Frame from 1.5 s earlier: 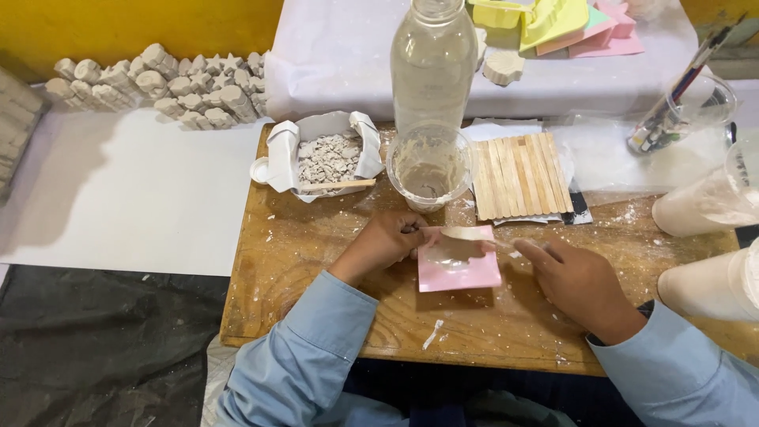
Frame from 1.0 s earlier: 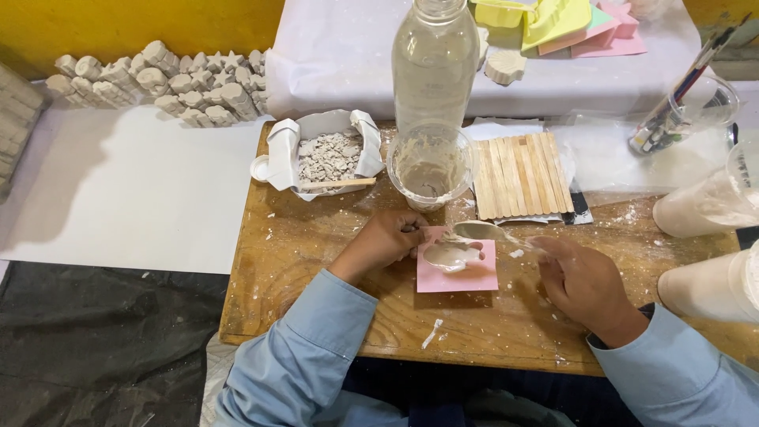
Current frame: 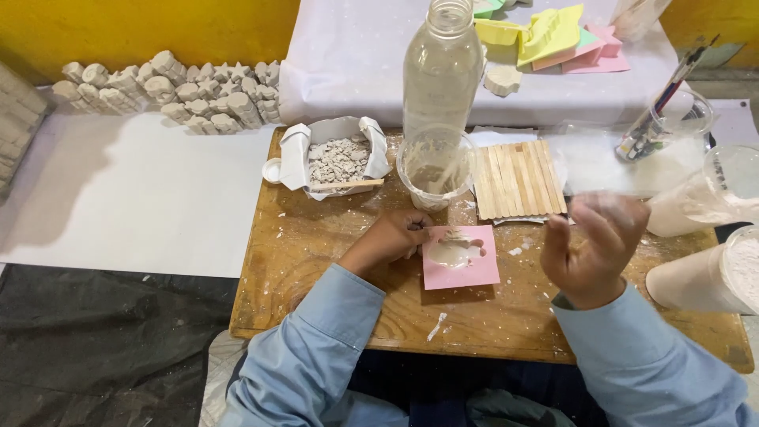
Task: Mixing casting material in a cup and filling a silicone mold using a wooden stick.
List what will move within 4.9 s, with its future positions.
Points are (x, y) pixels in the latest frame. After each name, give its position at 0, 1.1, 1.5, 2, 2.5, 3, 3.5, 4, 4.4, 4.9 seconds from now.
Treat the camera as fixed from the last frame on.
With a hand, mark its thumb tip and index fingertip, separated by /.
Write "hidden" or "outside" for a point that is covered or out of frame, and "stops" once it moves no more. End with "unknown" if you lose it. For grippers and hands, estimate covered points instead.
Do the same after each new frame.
plaster-coated plastic spoon: (448, 173) (484, 161) (526, 249) (503, 253) (511, 242) (494, 253) (489, 251) (500, 246) stops
right hand: (557, 212)/(568, 206) (575, 149)/(571, 143) (597, 275)/(596, 279) (570, 286)/(563, 270) (558, 274)/(551, 256) (542, 281)/(534, 263) (539, 273)/(526, 257) (552, 273)/(537, 253) (563, 271)/(548, 251) (561, 270)/(545, 250)

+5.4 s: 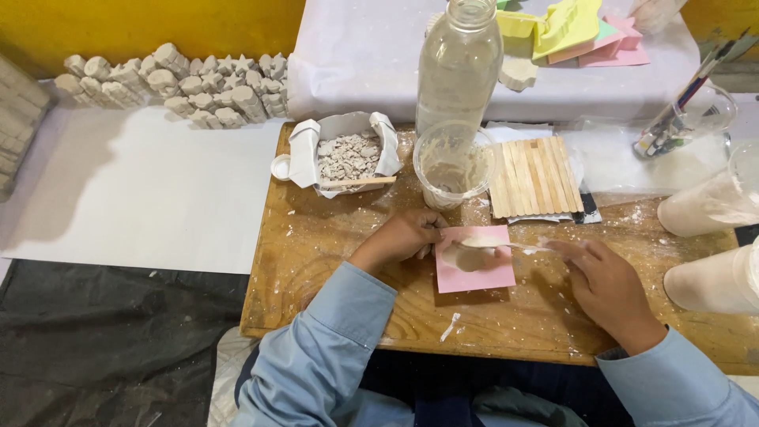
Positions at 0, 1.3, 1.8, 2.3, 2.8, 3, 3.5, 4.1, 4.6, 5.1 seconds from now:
plaster-coated plastic spoon: (508, 246) (503, 248) (525, 250) (511, 252) (501, 259) (505, 252) (508, 250) (499, 257) stops
right hand: (570, 267)/(550, 243) (561, 272)/(543, 248) (572, 282)/(567, 266) (556, 293)/(558, 275) (547, 294)/(547, 266) (555, 287)/(553, 271) (566, 283)/(565, 268) (546, 290)/(545, 262) stops

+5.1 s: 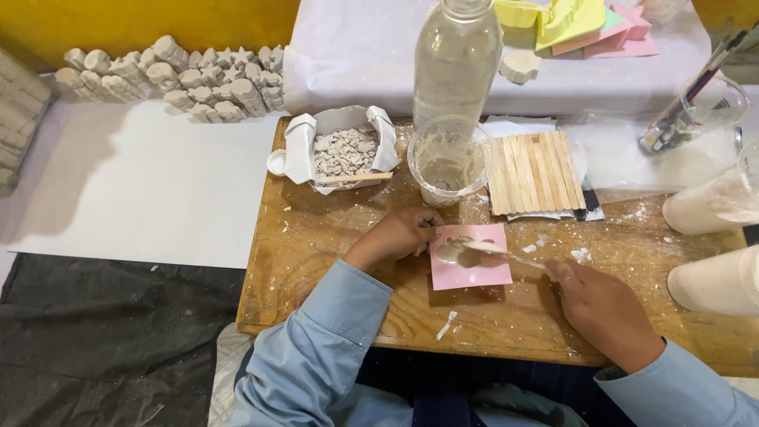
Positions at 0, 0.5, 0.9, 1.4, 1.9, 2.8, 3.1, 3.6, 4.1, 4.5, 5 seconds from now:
pink silicone mold: (470, 257) (470, 258) (470, 256) (469, 258) (469, 257) (472, 259) (471, 255) (478, 267) (468, 274) stops
plaster-coated plastic spoon: (505, 255) (502, 258) (506, 253) (500, 258) (557, 220) (433, 167) stops
right hand: (548, 290)/(550, 265) (546, 289)/(548, 263) (549, 289)/(562, 301) (554, 270)/(559, 307) (594, 260)/(579, 253) (514, 233)/(512, 224) (510, 233)/(503, 237) (515, 238)/(504, 247) (511, 244)/(504, 260) (515, 254)/(510, 267) (526, 272)/(518, 282)

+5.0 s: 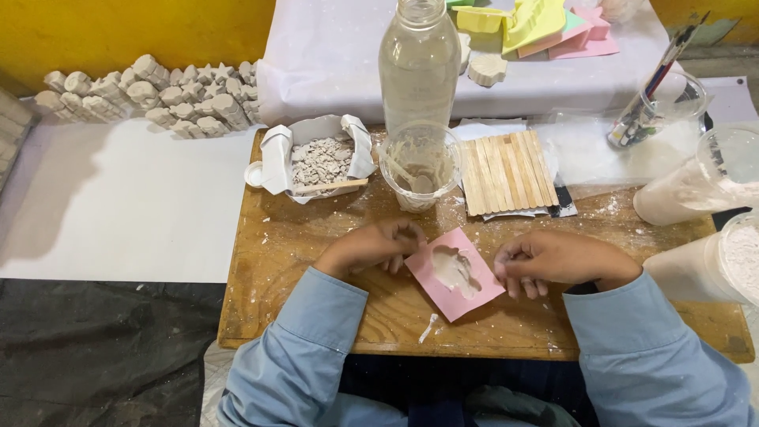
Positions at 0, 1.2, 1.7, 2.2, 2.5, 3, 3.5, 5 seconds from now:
pink silicone mold: (454, 274) (458, 265) (463, 270) (461, 273) (465, 277) (464, 279) (462, 270) (464, 254)
left hand: (415, 247)/(420, 239) (428, 261)/(430, 257) (430, 267)/(433, 262) (430, 264)/(433, 260) (430, 263)/(436, 261) (429, 249)/(436, 246) (433, 258)/(436, 250) (425, 252)/(430, 247)
right hand: (506, 270)/(500, 280) (491, 239)/(489, 251) (493, 241)/(487, 251) (493, 247)/(485, 254) (495, 250)/(486, 254) (500, 242)/(488, 243) (500, 241)/(486, 239) (502, 232)/(483, 228)

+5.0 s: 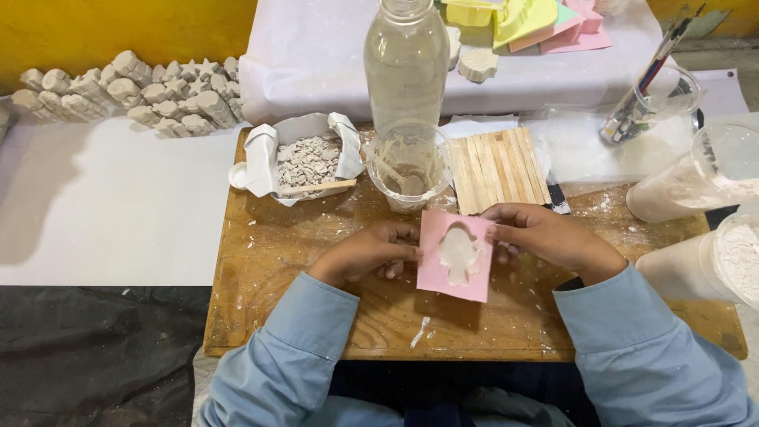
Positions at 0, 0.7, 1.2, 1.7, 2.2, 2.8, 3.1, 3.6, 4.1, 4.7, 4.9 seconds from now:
left hand: (416, 254)/(421, 248) (427, 261)/(428, 258) (430, 260)/(430, 254) (428, 262)/(429, 252) (429, 261)/(428, 251) (427, 262)/(427, 251) (429, 264)/(430, 251) (420, 258)/(423, 252) (421, 261)/(421, 253) (417, 253)/(422, 251) (422, 261)/(423, 258)
right hand: (493, 231)/(474, 228) (491, 239)/(475, 235) (486, 244)/(473, 244) (484, 240)/(470, 237) (483, 238)/(471, 237) (482, 243)/(471, 244) (483, 244)/(473, 244) (486, 241)/(475, 245) (482, 239)/(470, 240) (486, 230)/(472, 232) (481, 242)/(467, 237)

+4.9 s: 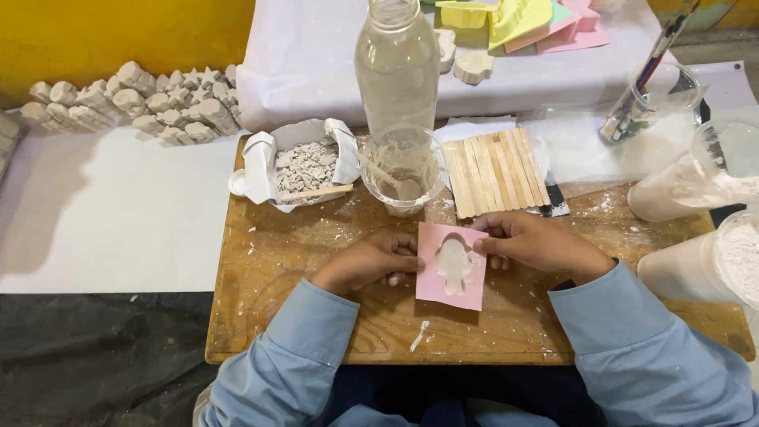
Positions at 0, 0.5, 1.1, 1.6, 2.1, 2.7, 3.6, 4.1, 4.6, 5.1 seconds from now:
left hand: (423, 264)/(424, 261) (420, 256)/(420, 254) (417, 254)/(421, 255) (420, 259)/(422, 255) (422, 258)/(423, 256) (424, 260)/(428, 252) (415, 241)/(421, 236) (418, 243)/(423, 240) stops

